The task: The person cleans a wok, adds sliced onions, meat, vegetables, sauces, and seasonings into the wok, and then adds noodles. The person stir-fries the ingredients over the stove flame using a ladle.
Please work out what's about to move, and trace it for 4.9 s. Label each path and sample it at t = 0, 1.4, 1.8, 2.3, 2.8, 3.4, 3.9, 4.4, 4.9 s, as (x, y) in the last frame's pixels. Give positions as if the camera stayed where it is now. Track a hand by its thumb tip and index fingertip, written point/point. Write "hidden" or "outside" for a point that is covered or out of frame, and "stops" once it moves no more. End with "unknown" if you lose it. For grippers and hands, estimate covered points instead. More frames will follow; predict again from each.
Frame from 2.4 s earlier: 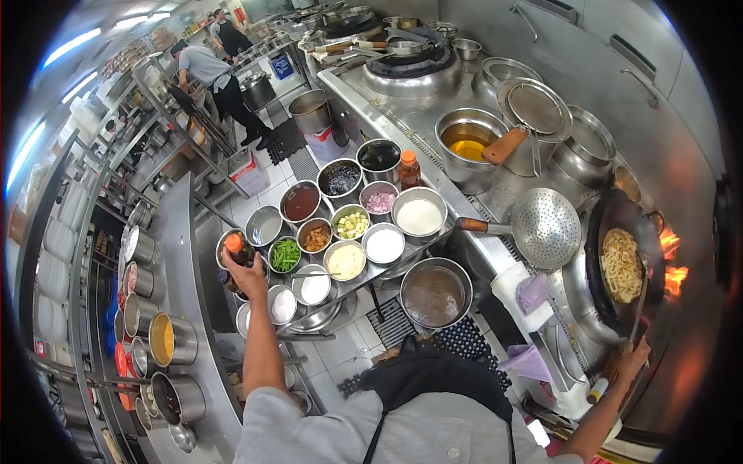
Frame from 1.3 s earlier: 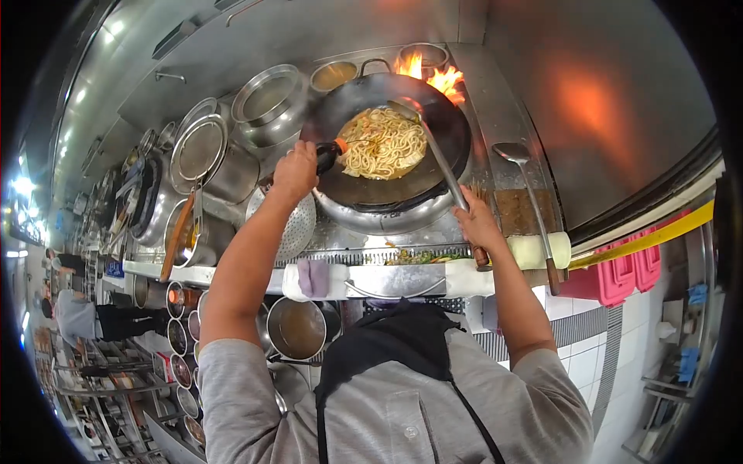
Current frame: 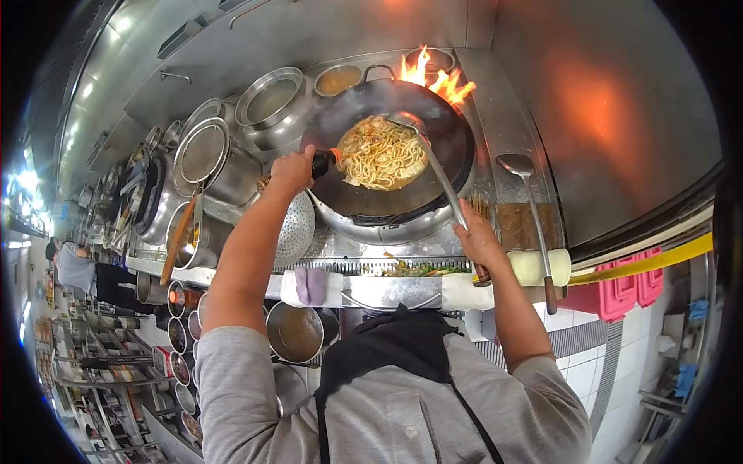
sauce bottle with orange cap: (316, 165) (185, 331) (160, 430) (188, 428) (194, 428) stops
dark sauce bottle with dark blue cap: (197, 446) (197, 446) (197, 446) (197, 446) (200, 446) (199, 445) (139, 409) (279, 214) (322, 179)
long metal ladle with wooden grip: (446, 191) hidden (236, 383) (236, 383) (236, 383) (236, 383) (214, 338) (397, 238) (436, 197)
left hand: (307, 180)/(306, 156) (186, 339)/(172, 315) (163, 420)/(153, 428) (188, 418)/(184, 430) (205, 441)/(201, 446) (201, 437)/(195, 446) (138, 404)/(122, 404) (298, 208)/(276, 174) (342, 175)/(320, 145)
right hand: (457, 226)/(463, 200) (387, 280)/(388, 264) (398, 271)/(401, 256) (399, 270)/(404, 259) (401, 266)/(408, 259) (401, 270)/(408, 268) (419, 242)/(418, 220) (448, 233)/(455, 207) (450, 231)/(456, 204)

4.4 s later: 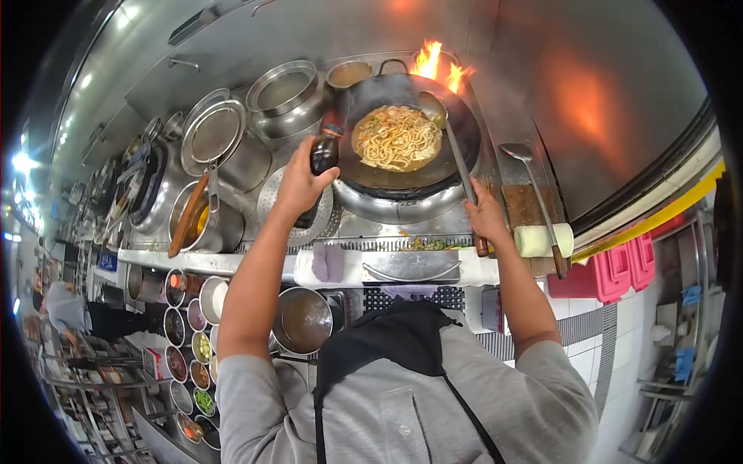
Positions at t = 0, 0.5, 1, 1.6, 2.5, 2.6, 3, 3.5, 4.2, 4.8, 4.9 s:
dark sauce bottle with dark blue cap: (318, 172) (356, 146) (356, 142) (348, 135) (374, 142) (366, 139) (314, 153) (197, 269) (171, 463) (207, 444) (200, 445)
long metal ladle with wooden grip: (459, 166) (476, 148) (475, 145) (476, 144) (480, 140) (483, 134) (434, 132) (382, 205) (370, 242) (351, 270) (369, 252)
stir-fried noodles with vegetables: (397, 139) (397, 139) (397, 139) (397, 139) (397, 139) (397, 139) (395, 140) (389, 147) (391, 145) (380, 153) (380, 153)
left hand: (334, 171)/(314, 137) (371, 146)/(350, 120) (366, 149)/(354, 120) (359, 140)/(344, 115) (386, 146)/(371, 118) (382, 140)/(363, 112) (329, 148)/(299, 122) (210, 259)/(178, 237) (171, 450)/(159, 458) (206, 436)/(201, 448) (198, 439)/(193, 455)
right hand: (467, 203)/(471, 180) (469, 201)/(472, 178) (470, 200)/(473, 177) (470, 202)/(471, 182) (474, 197)/(476, 176) (479, 193)/(481, 170) (454, 166)/(444, 142) (470, 208)/(459, 178) (462, 186)/(460, 171) (464, 188)/(464, 170) (466, 188)/(467, 174)

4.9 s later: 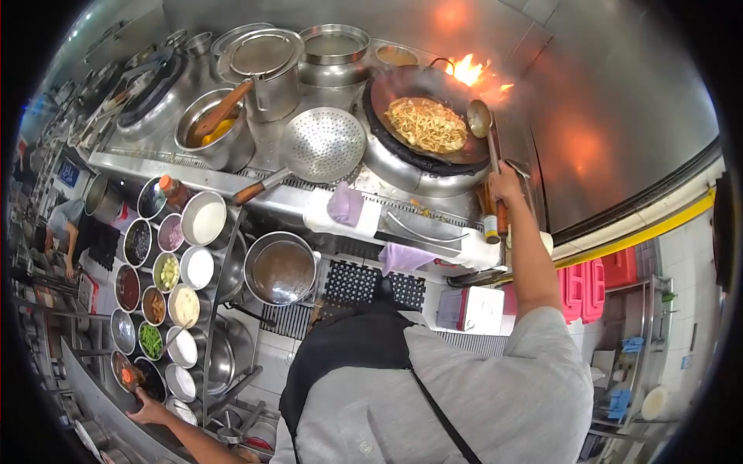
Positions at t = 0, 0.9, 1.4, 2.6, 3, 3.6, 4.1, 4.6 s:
long metal ladle with wooden grip: (493, 159) (460, 132) (508, 161) (487, 162) (489, 164) (477, 157) (460, 128) (493, 144)
large black wok: (428, 116) (431, 119) (428, 120) (428, 138) (430, 135) (430, 121) stops
stir-fried noodles with vegetables: (426, 124) (438, 121) (464, 122) (454, 110) (459, 110) (441, 119) (434, 120) (441, 123)
left hand: (136, 388)/(128, 407) (441, 156)/(441, 142) (456, 162)/(446, 165) (461, 195)/(445, 197) (461, 191)/(446, 192) (458, 163)/(446, 167) stops
right hand: (490, 175)/(491, 166) (476, 150)/(468, 128) (526, 192)/(520, 167) (504, 194)/(496, 165) (505, 194)/(499, 165) (482, 173)/(485, 158) (469, 144)/(464, 124) (499, 169)/(498, 147)

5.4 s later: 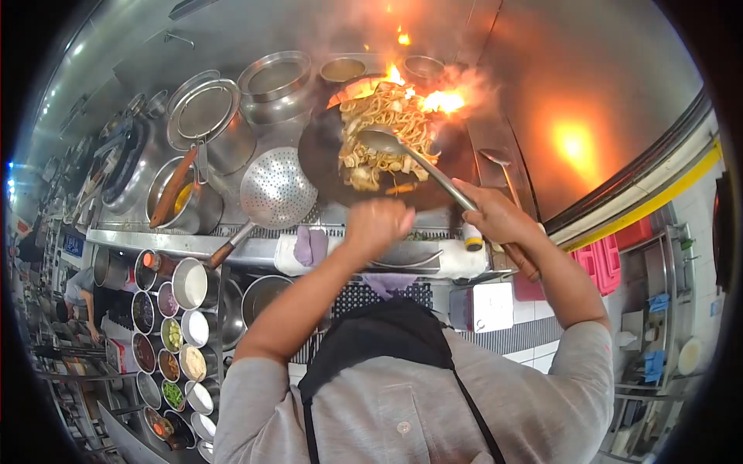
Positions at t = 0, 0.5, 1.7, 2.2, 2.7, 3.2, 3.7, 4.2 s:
long metal ladle with wooden grip: (441, 181) (435, 192) (440, 168) (415, 130) (467, 138) (452, 175) (440, 171) (444, 185)
large black wok: (387, 146) (385, 139) (387, 126) (387, 124) (387, 125) (387, 128) (387, 156) (387, 154)
stir-fried noodles with vegetables: (388, 131) (384, 146) (384, 134) (379, 132) (388, 134) (385, 135) (383, 120) (387, 125)
left hand: (411, 214)/(394, 219) (410, 193)/(394, 201) (405, 179)/(393, 186) (404, 178)/(394, 184) (405, 180)/(394, 186) (405, 180)/(394, 186) (411, 227)/(396, 233) (415, 221)/(399, 227)
right hand: (469, 213)/(455, 177) (459, 213)/(443, 184) (446, 188)/(448, 167) (421, 147)/(416, 127) (504, 165)/(481, 142) (485, 204)/(467, 177) (463, 200)/(451, 169) (466, 208)/(451, 174)

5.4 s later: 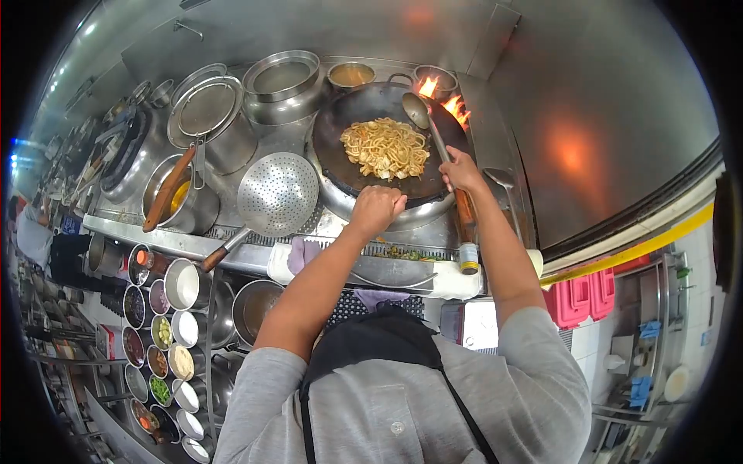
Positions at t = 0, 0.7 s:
long metal ladle with wooden grip: (442, 154) (462, 180)
right hand: (439, 168)/(443, 147) (474, 209)/(471, 179)

